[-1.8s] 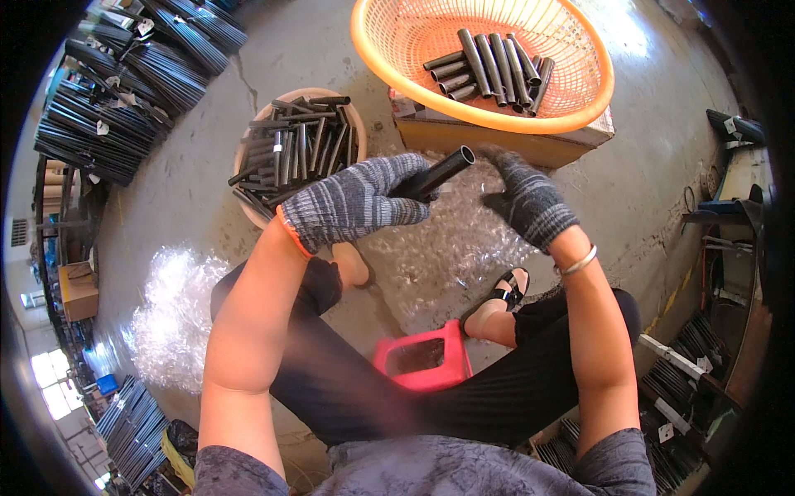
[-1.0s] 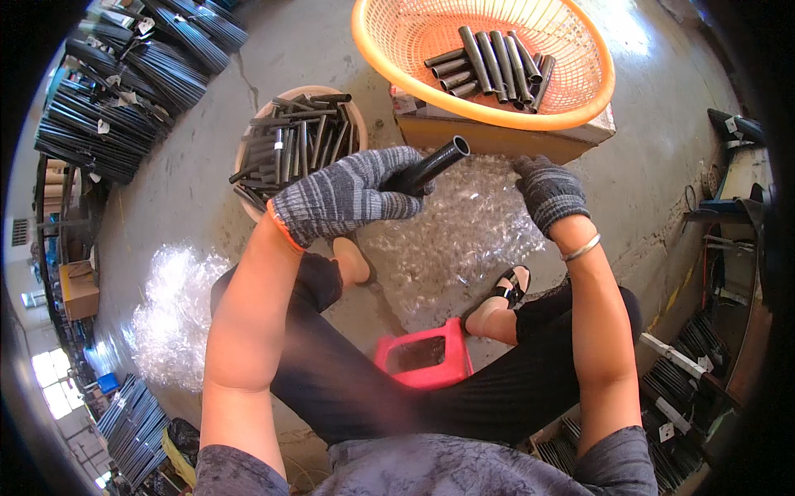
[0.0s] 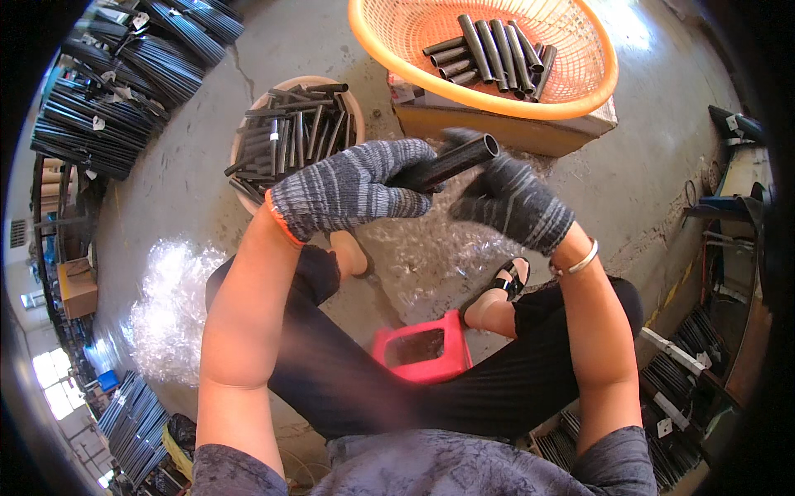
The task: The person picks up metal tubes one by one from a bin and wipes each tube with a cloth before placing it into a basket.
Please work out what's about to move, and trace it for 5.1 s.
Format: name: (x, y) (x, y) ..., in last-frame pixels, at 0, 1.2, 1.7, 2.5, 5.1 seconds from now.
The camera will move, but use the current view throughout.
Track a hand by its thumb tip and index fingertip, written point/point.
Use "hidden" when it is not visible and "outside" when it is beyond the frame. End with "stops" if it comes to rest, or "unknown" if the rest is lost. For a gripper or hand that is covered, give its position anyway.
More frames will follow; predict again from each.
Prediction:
short black metal tube: (447, 164) (425, 143) (422, 127) (417, 131) (282, 21)
clear plastic film strip: hidden (486, 168) (488, 157) (452, 160) (455, 146)
left hand: (425, 206)/(433, 173) (406, 193)/(425, 161) (403, 187)/(419, 159) (420, 185)/(432, 158) (304, 30)/(310, 25)
right hand: (469, 199)/(463, 150) (523, 169)/(524, 151) (519, 164)/(524, 149) (473, 174)/(469, 152) (450, 200)/(449, 192)

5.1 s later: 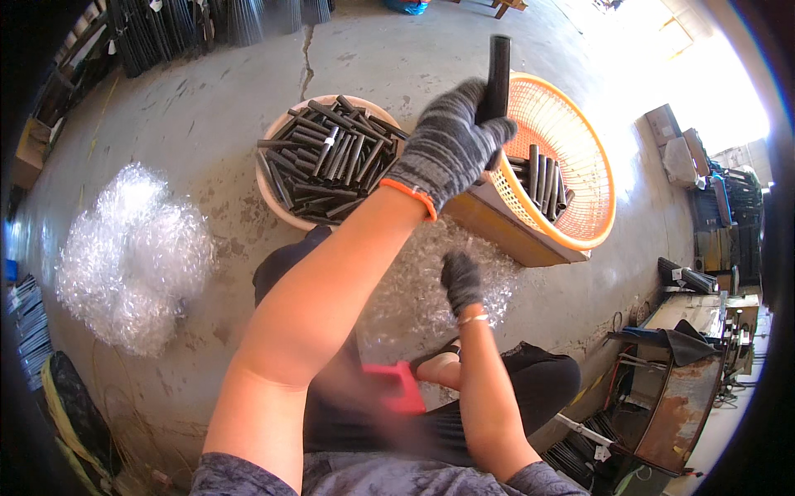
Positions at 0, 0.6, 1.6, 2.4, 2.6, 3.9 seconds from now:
short black metal tube: (496, 102) (506, 148) (535, 157) (529, 180) (537, 133) (470, 109)
clear plastic film strip: (468, 229) (487, 219) (466, 255) (477, 272) (479, 276) (466, 189)
left hand: (514, 128)/(502, 118) (525, 173)/(514, 156) (540, 174)/(535, 160) (529, 189)/(525, 169) (550, 161)/(541, 146) (505, 138)/(490, 125)
right hand: (447, 269)/(448, 262) (484, 226)/(468, 214) (439, 284)/(444, 276) (447, 263)/(454, 249) (466, 299)/(465, 295) (477, 213)/(468, 211)

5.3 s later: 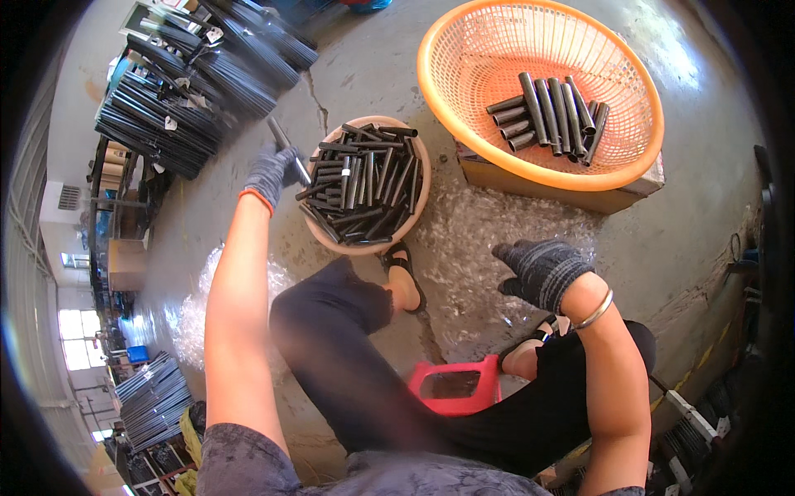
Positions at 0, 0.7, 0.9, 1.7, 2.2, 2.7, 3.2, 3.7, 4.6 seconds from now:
short black metal tube: (289, 151) (331, 186) stops
short black metal tube: (512, 114) (512, 114) (512, 114) (522, 111) (528, 109) (473, 185) (462, 303) (444, 309) (397, 362)
clear plastic film strip: hidden hidden hidden hidden hidden (500, 187) (492, 251) (469, 248) (456, 268)
left hand: (297, 151)/(298, 152) (333, 211)/(330, 201) (336, 211)/(332, 201) (510, 97)/(517, 89) (518, 127)/(521, 125) (476, 198)/(487, 169) (483, 290)/(483, 264) (463, 289)/(462, 267) (413, 347)/(422, 319)
right hand: (508, 285)/(507, 252) (508, 283)/(504, 254) (510, 284)/(506, 255) (509, 280)/(508, 255) (512, 271)/(512, 251) (522, 215)/(549, 164) (502, 265)/(497, 251) (497, 259)/(492, 233) (548, 223)/(552, 207)

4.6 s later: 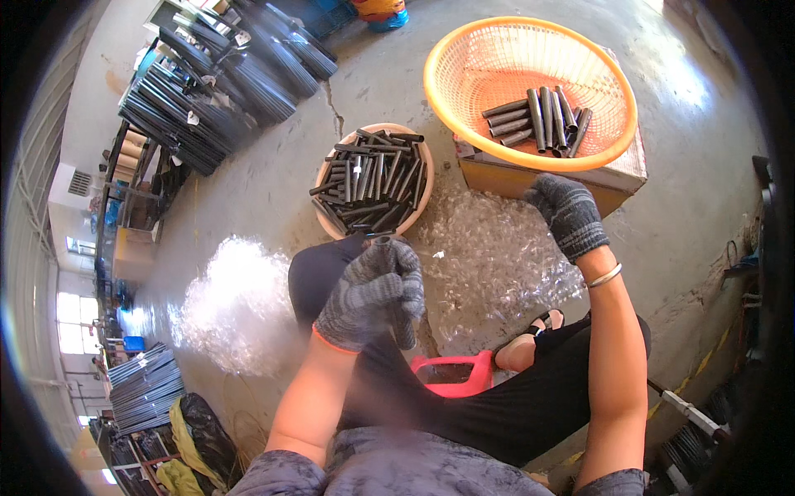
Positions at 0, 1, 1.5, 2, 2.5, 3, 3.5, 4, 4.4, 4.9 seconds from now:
short black metal tube: (395, 291) (392, 308) (395, 320) (411, 337) (407, 335) (403, 329) (415, 326) (423, 311) (392, 312) (393, 310)
clear plastic film strip: (453, 246) (464, 262) (441, 272) (482, 275) (514, 277) (506, 265) (514, 262) (522, 259) (527, 257) (506, 261)
left hand: (410, 285)/(419, 263) (418, 302)/(426, 279) (405, 299)/(424, 260) (429, 308)/(448, 288) (421, 309)/(439, 291) (421, 311)/(442, 292) (441, 308)/(455, 290) (441, 300)/(453, 281) (409, 306)/(430, 288) (403, 308)/(427, 288)
right hand: (536, 207)/(540, 193) (567, 236)/(567, 226) (444, 283)/(441, 274) (522, 269)/(509, 230) (550, 253)/(544, 228) (564, 241)/(559, 235) (565, 218)/(559, 207) (596, 228)/(587, 208) (575, 247)/(573, 242) (543, 252)/(535, 236)

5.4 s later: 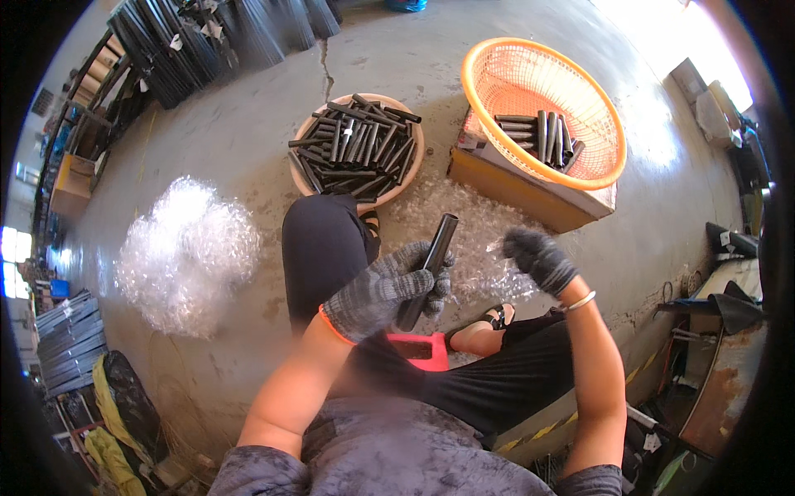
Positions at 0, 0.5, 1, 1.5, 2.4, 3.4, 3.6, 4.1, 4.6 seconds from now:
short black metal tube: (427, 273) (437, 276) (438, 270) (435, 276) (441, 283) (429, 262) (431, 260) (427, 255) (436, 256)
clear plastic film strip: (489, 248) (486, 259) (491, 260) (463, 272) hidden hidden (450, 277) (436, 280) (440, 287)
left hand: (432, 277)/(449, 259) (441, 290)/(456, 270) (442, 284)/(460, 266) (436, 295)/(454, 269) (443, 310)/(458, 284) (427, 295)/(441, 272) (429, 293)/(442, 270) (421, 294)/(438, 265) (427, 301)/(446, 275)
right hand: (516, 253)/(511, 240) (520, 255)/(514, 247) (536, 262)/(528, 249) (484, 271)/(480, 251) (501, 284)/(495, 240) (538, 259)/(536, 230) (479, 278)/(471, 253) (469, 283)/(459, 257) (469, 282)/(457, 252)

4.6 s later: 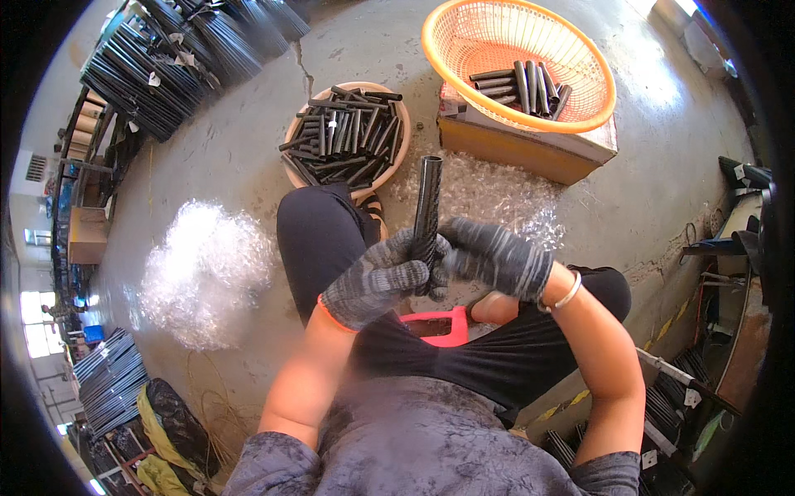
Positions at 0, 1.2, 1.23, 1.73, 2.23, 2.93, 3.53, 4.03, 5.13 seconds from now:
short black metal tube: (425, 226) (387, 222) (378, 224) (317, 174) (339, 193) (327, 180) (312, 180) (292, 190) (294, 165)
clear plastic film strip: (442, 258) (452, 256) (454, 252) (519, 188) (438, 207) (408, 205) (458, 197) (475, 195) hidden
left hand: (421, 274)/(439, 244) (412, 253)/(425, 228) (406, 249)/(419, 225) (338, 175)/(348, 158) (364, 197)/(371, 182) (364, 187)/(372, 172) (337, 186)/(345, 167) (314, 193)/(320, 174) (314, 167)/(319, 152)
right hand: (472, 249)/(455, 220) (469, 251)/(461, 234) (474, 246)/(469, 234) (641, 224)/(646, 210) (469, 209)/(463, 198) (395, 239)/(382, 179) (483, 204)/(480, 144) (594, 202)/(599, 197) (521, 213)/(516, 177)

